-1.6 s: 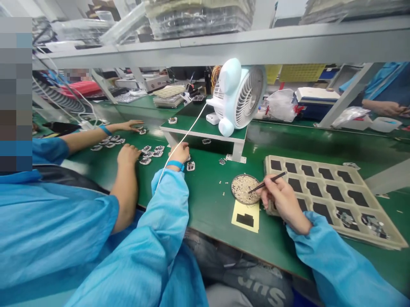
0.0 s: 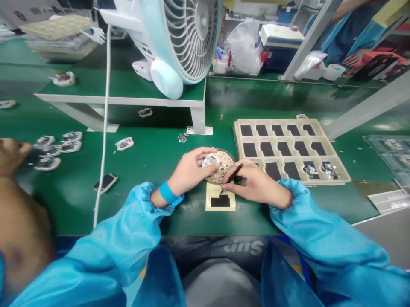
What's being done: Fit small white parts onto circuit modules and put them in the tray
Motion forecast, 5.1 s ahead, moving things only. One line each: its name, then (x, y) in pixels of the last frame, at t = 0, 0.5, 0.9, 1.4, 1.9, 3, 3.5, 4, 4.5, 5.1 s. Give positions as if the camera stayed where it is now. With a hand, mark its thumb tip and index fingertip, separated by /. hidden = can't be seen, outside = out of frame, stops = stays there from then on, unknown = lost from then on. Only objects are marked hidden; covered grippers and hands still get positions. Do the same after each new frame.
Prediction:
black tweezers: (233, 177) (236, 175) (253, 166) (249, 166) (247, 167) (255, 158) (336, 159) (323, 145) (236, 156) (235, 157)
white plastic module housing: (211, 161) (212, 167) (214, 168) (216, 167) (217, 168) (221, 163) (230, 177) (217, 179) (202, 159) (216, 160)
small circuit board: (311, 170) (311, 170) (311, 170) (311, 170) (311, 170) (311, 170) (311, 170) (302, 149) (219, 160) (220, 158)
left hand: (221, 167)/(217, 154) (220, 166)/(218, 160) (221, 164)/(218, 159) (222, 164)/(217, 159) (223, 163)/(217, 160) (219, 156)/(217, 150) (224, 167)/(222, 156) (225, 167)/(219, 163) (215, 162)/(216, 147) (221, 169)/(218, 149)
right hand: (223, 188)/(223, 185) (226, 185)/(227, 183) (235, 168)/(237, 165) (233, 169)/(234, 167) (232, 169)/(232, 167) (238, 163)/(244, 162) (322, 158)/(321, 161) (305, 152)/(306, 144) (225, 160)/(231, 170) (223, 161)/(230, 171)

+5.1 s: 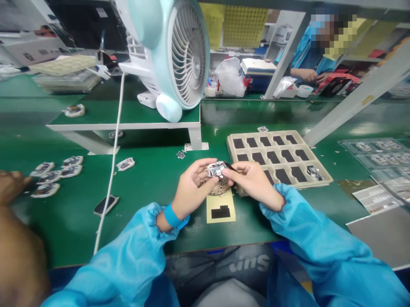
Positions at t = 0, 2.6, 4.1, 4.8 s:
black tweezers: (231, 167) (228, 166) (231, 174) (261, 162)
white plastic module housing: (217, 169) (226, 171) (201, 164) (158, 141)
small circuit board: (218, 170) (217, 170) (201, 163) hidden
right hand: (221, 171)/(228, 181) (218, 179)/(222, 172) (224, 177)/(222, 175) (254, 158)/(244, 165)

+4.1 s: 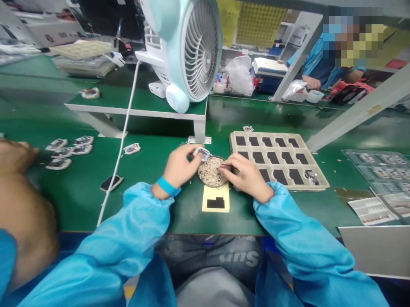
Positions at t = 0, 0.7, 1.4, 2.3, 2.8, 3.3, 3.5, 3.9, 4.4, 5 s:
black tweezers: (229, 168) (258, 158) (226, 180) (235, 166) (236, 168) (243, 165) (241, 166) (240, 162) (241, 162) (243, 160)
white plastic module housing: (202, 154) (164, 128) stops
white plastic module housing: (132, 148) (133, 150) (205, 164) (216, 169) (217, 169) (216, 171) (218, 171) (217, 170) (217, 170) (214, 167)
left hand: (199, 154)/(203, 148) (142, 151)/(133, 142) (212, 163)/(210, 157) (216, 169)/(213, 166) (218, 169)/(213, 166) (214, 168)/(212, 165) (214, 169)/(213, 164) (213, 169)/(213, 163) (212, 168)/(212, 162) (209, 163)/(209, 157)
right hand: (223, 170)/(221, 168) (253, 154)/(242, 159) (217, 186)/(220, 183) (225, 169)/(228, 166) (225, 169)/(227, 165) (228, 169)/(231, 166) (227, 171)/(229, 166) (228, 166)/(229, 161) (228, 167)/(229, 162) (242, 155)/(238, 158)

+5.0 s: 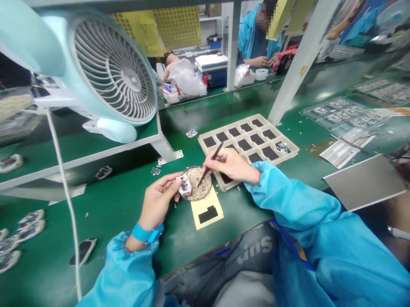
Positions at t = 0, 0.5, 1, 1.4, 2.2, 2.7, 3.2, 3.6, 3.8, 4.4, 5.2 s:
black tweezers: (210, 165) (292, 142) (289, 123) (199, 174) (196, 176) (193, 174) (195, 174) (195, 170) (195, 173) (198, 171) (196, 175)
white plastic module housing: (184, 185) (180, 190) (174, 192) (165, 189) (160, 190) (161, 191) (162, 189) (161, 187) (163, 187) (166, 185) (171, 188)
small circuit board: (283, 148) (282, 147) (276, 130) (183, 179) (180, 184) (182, 183) (181, 182) (180, 181) (181, 181) (182, 181) (184, 184)
left hand: (182, 181)/(182, 174) (189, 185)/(186, 179) (182, 178)/(185, 178) (179, 177)/(178, 176) (172, 178)/(179, 171) (174, 181)/(181, 172) (185, 187)/(183, 171) (183, 186)/(180, 170) (184, 187)/(179, 170) (185, 187)/(181, 171) (185, 183)/(186, 173)
right hand: (204, 162)/(206, 164) (284, 147)/(288, 145) (274, 135)/(277, 131) (185, 180)/(186, 178) (184, 186)/(188, 188) (184, 183)/(188, 187) (184, 183)/(196, 184) (184, 182)/(194, 181) (184, 182)/(195, 187) (186, 181)/(191, 173) (185, 184)/(182, 182)

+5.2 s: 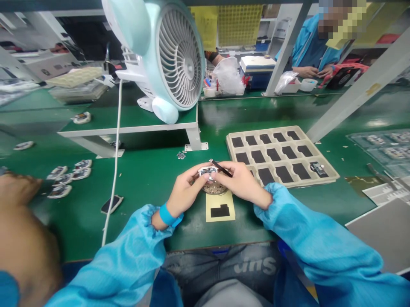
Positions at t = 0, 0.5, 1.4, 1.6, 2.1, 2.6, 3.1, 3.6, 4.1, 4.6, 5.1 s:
black tweezers: (222, 169) (220, 174) (219, 176) (219, 178) (225, 169) (235, 163) (228, 183) (227, 184) (227, 184) (227, 185) (234, 172)
white plastic module housing: (208, 173) (206, 175) (203, 177) (205, 178) (164, 147) (149, 148) stops
white plastic module housing: hidden hidden hidden hidden hidden (181, 134) (184, 157) (207, 176) (205, 176) (210, 187) (210, 191)
left hand: (210, 174)/(212, 165) (208, 178)/(210, 172) (208, 178)/(211, 173) (208, 178)/(213, 173) (164, 143)/(161, 141) (191, 138)/(183, 134) (192, 157)/(186, 147) (216, 184)/(215, 168) (213, 178)/(213, 170) (214, 182)/(216, 178) (216, 190)/(217, 182)
right hand: (210, 174)/(207, 172) (209, 179)/(211, 180) (215, 179)/(211, 174) (215, 179)/(211, 177) (222, 170)/(217, 168) (229, 162)/(227, 170) (220, 193)/(220, 190) (220, 195)/(220, 194) (220, 193)/(221, 192) (221, 194)/(221, 193) (224, 179)/(226, 178)

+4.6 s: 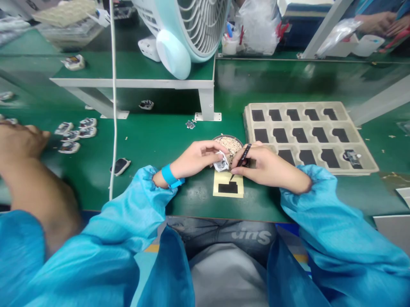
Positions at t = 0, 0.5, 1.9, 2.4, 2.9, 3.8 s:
black tweezers: (240, 162) (254, 148) (252, 150) (252, 151) (376, 136) (244, 136)
white plastic module housing: (221, 162) (222, 166) (223, 165) (220, 158) (214, 151) (217, 146)
small circuit board: (352, 158) (352, 158) (352, 158) (352, 158) (355, 156) (221, 147)
left hand: (226, 157)/(228, 153) (226, 166)/(228, 158) (222, 164)/(227, 156) (219, 157)/(224, 149) (218, 153)/(221, 144) (214, 138)/(219, 138)
right hand: (232, 171)/(233, 170) (240, 155)/(243, 154) (238, 160)/(240, 156) (241, 160)/(244, 157) (356, 141)/(360, 146) (228, 142)/(231, 144)

